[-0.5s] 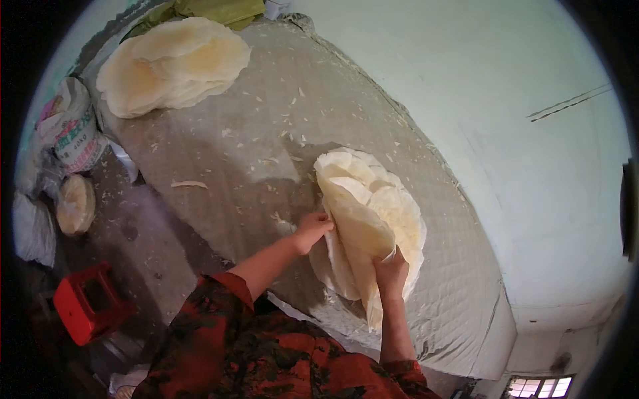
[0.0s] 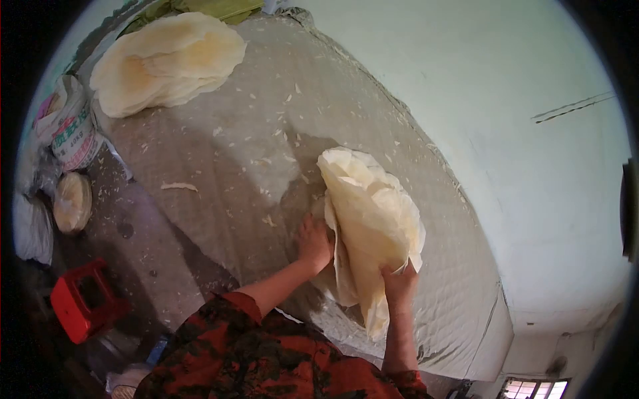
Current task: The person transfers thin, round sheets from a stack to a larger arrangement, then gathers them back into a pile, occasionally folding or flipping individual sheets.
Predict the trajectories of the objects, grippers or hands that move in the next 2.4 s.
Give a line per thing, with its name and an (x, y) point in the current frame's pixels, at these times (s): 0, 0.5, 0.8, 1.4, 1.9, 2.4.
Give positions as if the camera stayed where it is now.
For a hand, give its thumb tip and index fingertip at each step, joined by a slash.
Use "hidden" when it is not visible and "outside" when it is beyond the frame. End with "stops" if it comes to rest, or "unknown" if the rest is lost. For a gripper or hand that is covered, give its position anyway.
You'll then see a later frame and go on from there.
stack of thin round sheets: (372, 229) (374, 226) (366, 231) (382, 234) (327, 139) (199, 86)
left hand: (330, 237)/(323, 223) (328, 224)/(345, 231) (334, 234)/(346, 236) (358, 232)/(367, 236) (311, 141)/(325, 147) (134, 86)/(155, 87)
right hand: (385, 265)/(396, 255) (387, 266)/(396, 257) (339, 300)/(347, 277) (364, 235)/(375, 219) (338, 122)/(365, 107) (177, 102)/(195, 83)

